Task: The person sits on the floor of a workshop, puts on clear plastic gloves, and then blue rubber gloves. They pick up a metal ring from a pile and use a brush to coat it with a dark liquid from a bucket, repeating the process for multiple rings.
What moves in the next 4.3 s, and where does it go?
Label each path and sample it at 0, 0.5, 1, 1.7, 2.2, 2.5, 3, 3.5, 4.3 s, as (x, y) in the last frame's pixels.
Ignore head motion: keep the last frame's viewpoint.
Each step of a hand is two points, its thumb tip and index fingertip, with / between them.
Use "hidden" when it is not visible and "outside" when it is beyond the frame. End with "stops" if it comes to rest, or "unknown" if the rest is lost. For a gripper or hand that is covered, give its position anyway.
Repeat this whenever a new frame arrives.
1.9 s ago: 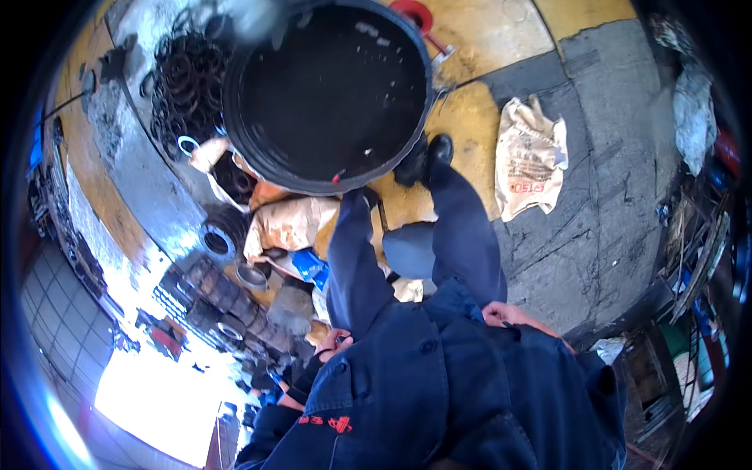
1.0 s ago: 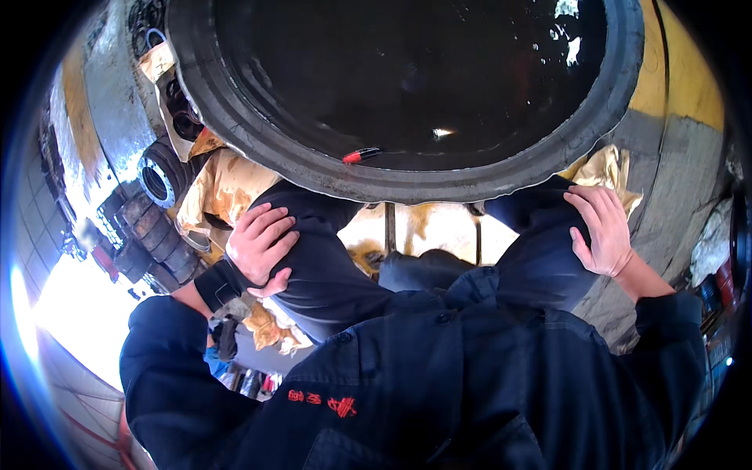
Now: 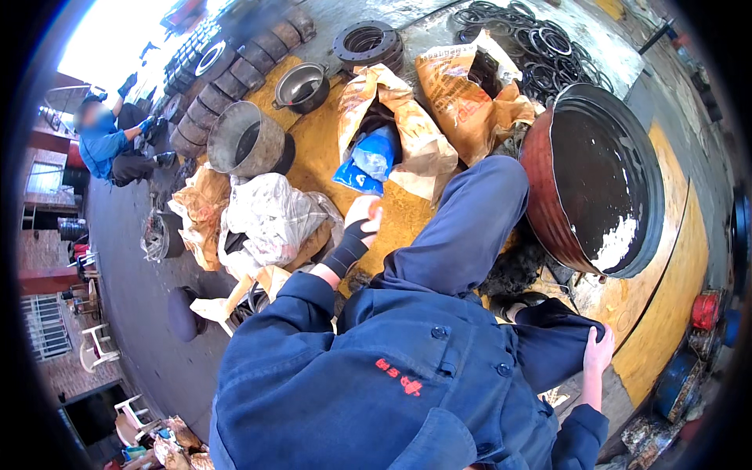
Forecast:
blue plastic glove packet: (368, 161) (373, 152) (380, 155) (368, 157) (367, 158) (369, 156) (369, 157) (380, 159) (410, 165)
clear plastic glove: hidden hidden hidden hidden hidden hidden hidden (464, 137) (552, 236)
left hand: (378, 208)/(378, 198) (369, 172)/(368, 162) (356, 178)/(363, 161) (380, 182)/(378, 174) (379, 181)/(378, 173) (378, 180)/(375, 176) (370, 177)/(369, 176) (445, 120)/(472, 122) (550, 201)/(563, 207)
right hand: (594, 329)/(606, 325) (593, 332)/(604, 330) (594, 336)/(603, 334) (592, 324)/(598, 329) (591, 325)/(599, 327) (591, 331)/(600, 332) (590, 334)/(600, 332) (623, 287)/(630, 278) (570, 258)/(569, 254)

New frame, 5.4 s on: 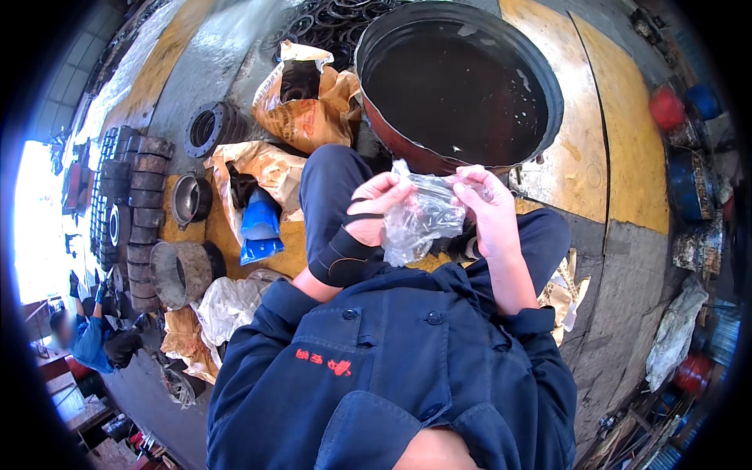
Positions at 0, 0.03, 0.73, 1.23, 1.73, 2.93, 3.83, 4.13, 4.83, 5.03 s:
clear plastic glove: (425, 211) (423, 209) (399, 217) (435, 214) (423, 216) (436, 179) (428, 183) (435, 166) (464, 144) (455, 149)
clear plastic glove: hidden hidden hidden (363, 239) (383, 210) hidden hidden hidden hidden hidden
left hand: (404, 182)/(405, 186) (398, 179)/(399, 183) (385, 175)/(387, 176) (380, 179)/(377, 183) (408, 207)/(402, 202) (437, 218)/(437, 203) (458, 225)/(460, 215) (459, 224)/(464, 212) (454, 207)/(449, 191) (453, 209)/(448, 197)
right hand: (460, 185)/(459, 170) (463, 185)/(462, 171) (418, 217)/(416, 201) (456, 196)/(453, 204) (448, 209)/(454, 205) (458, 167)/(422, 168) (451, 138)/(403, 144) (453, 128)/(423, 120) (499, 101)/(448, 84) (489, 104)/(437, 87)

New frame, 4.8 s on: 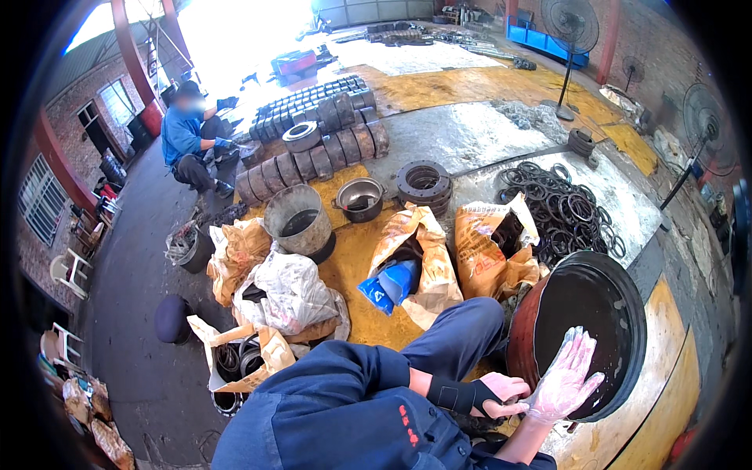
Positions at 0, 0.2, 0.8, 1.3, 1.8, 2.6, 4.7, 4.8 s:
clear plastic glove: (563, 378) (557, 377) (543, 380) (542, 385) (540, 395) (529, 397) hidden hidden
left hand: (521, 407)/(525, 396) (518, 408)/(522, 399) (496, 429)/(496, 424) (486, 432)/(490, 429) (483, 435)/(480, 427) (503, 411)/(512, 406) (502, 338)/(513, 337) (502, 336)/(512, 338)
right hand: (602, 370)/(589, 337) (597, 368)/(583, 334) (589, 371)/(573, 334) (590, 376)/(567, 331) (590, 385)/(561, 342) (508, 362)/(538, 357) (501, 378)/(500, 373) (505, 377)/(501, 376)

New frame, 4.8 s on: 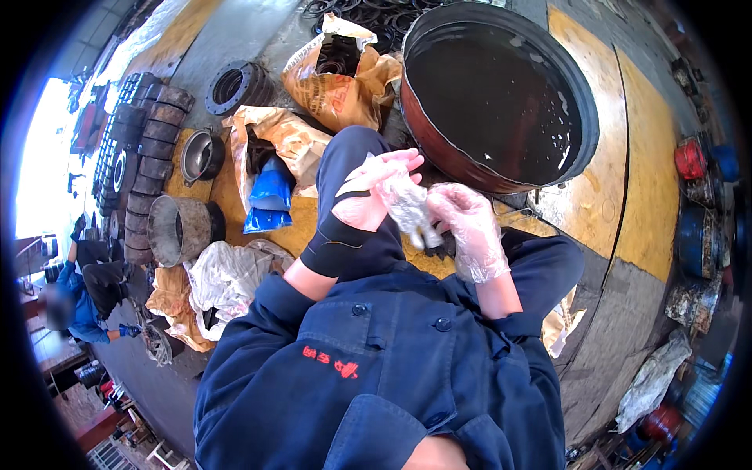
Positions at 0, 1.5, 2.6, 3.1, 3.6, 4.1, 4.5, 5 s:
clear plastic glove: (407, 204) (390, 171) (361, 170) (344, 148) (315, 170) (318, 174) (328, 174) (333, 174)
left hand: (390, 161)/(408, 150) (393, 185)/(397, 145) (406, 216)/(410, 182) (370, 206)/(366, 172) (332, 182)/(328, 162) (340, 168)/(334, 146) (347, 160)/(345, 146) (351, 160)/(350, 136)
right hand: (434, 199)/(431, 199) (417, 198)/(412, 200) (411, 157)/(418, 155) (377, 158)/(386, 152) (345, 204)/(350, 205) (346, 213)/(356, 211) (351, 211)/(366, 210) (356, 217)/(368, 214)

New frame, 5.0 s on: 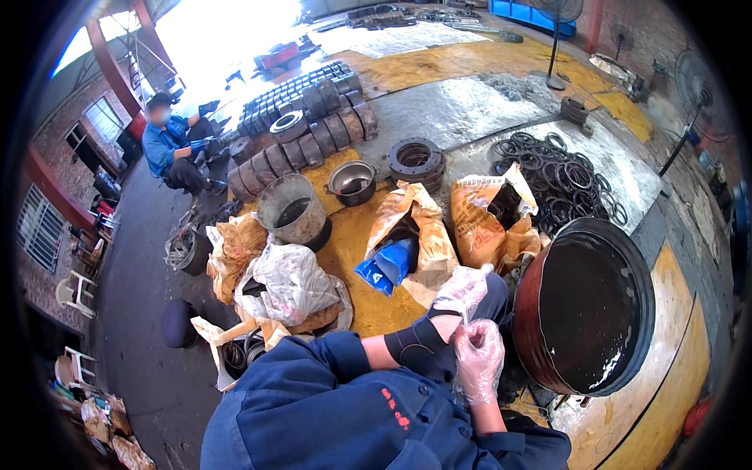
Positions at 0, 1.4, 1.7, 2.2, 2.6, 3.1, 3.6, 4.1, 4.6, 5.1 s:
clear plastic glove: (463, 291) (458, 300) (462, 293) (479, 279) (486, 288) (484, 288) (487, 287) (485, 285) (486, 287) (477, 292)
left hand: (478, 291)/(488, 275) (458, 277)/(478, 274) (449, 266)/(473, 266) (505, 312)/(514, 275) (503, 315)/(522, 292) (503, 324)/(526, 288) (504, 327)/(525, 286) (501, 326)/(524, 286) (506, 329)/(527, 287) (506, 329)/(518, 269)
right hand: (458, 330)/(467, 333) (444, 348)/(455, 349) (447, 347)/(456, 349) (466, 342)/(490, 334) (471, 342)/(475, 342) (467, 335)/(475, 320) (469, 336)/(478, 327) (462, 333)/(476, 322) (472, 326)/(476, 316) (447, 341)/(449, 334)

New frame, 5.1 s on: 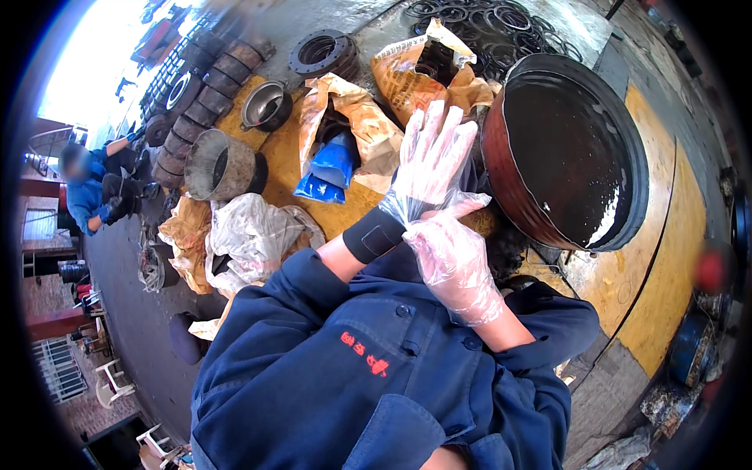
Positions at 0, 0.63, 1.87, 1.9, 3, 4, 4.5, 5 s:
clear plastic glove: (431, 167) (415, 171) (409, 210) (410, 210) (407, 231) (390, 251) (398, 243) (408, 192)
left hand: (484, 200)/(474, 125) (466, 190)/(449, 134) (437, 213)/(474, 196) (437, 214)/(473, 198) (430, 245)/(465, 235) (426, 259)/(444, 249) (442, 258)/(457, 210) (440, 175)/(455, 158)
right hand: (417, 238)/(414, 231) (395, 261)/(400, 258) (484, 199)/(485, 184) (482, 202)/(482, 188) (494, 224)/(483, 226) (451, 246)/(453, 249) (462, 223)/(458, 234) (476, 225)/(481, 218)

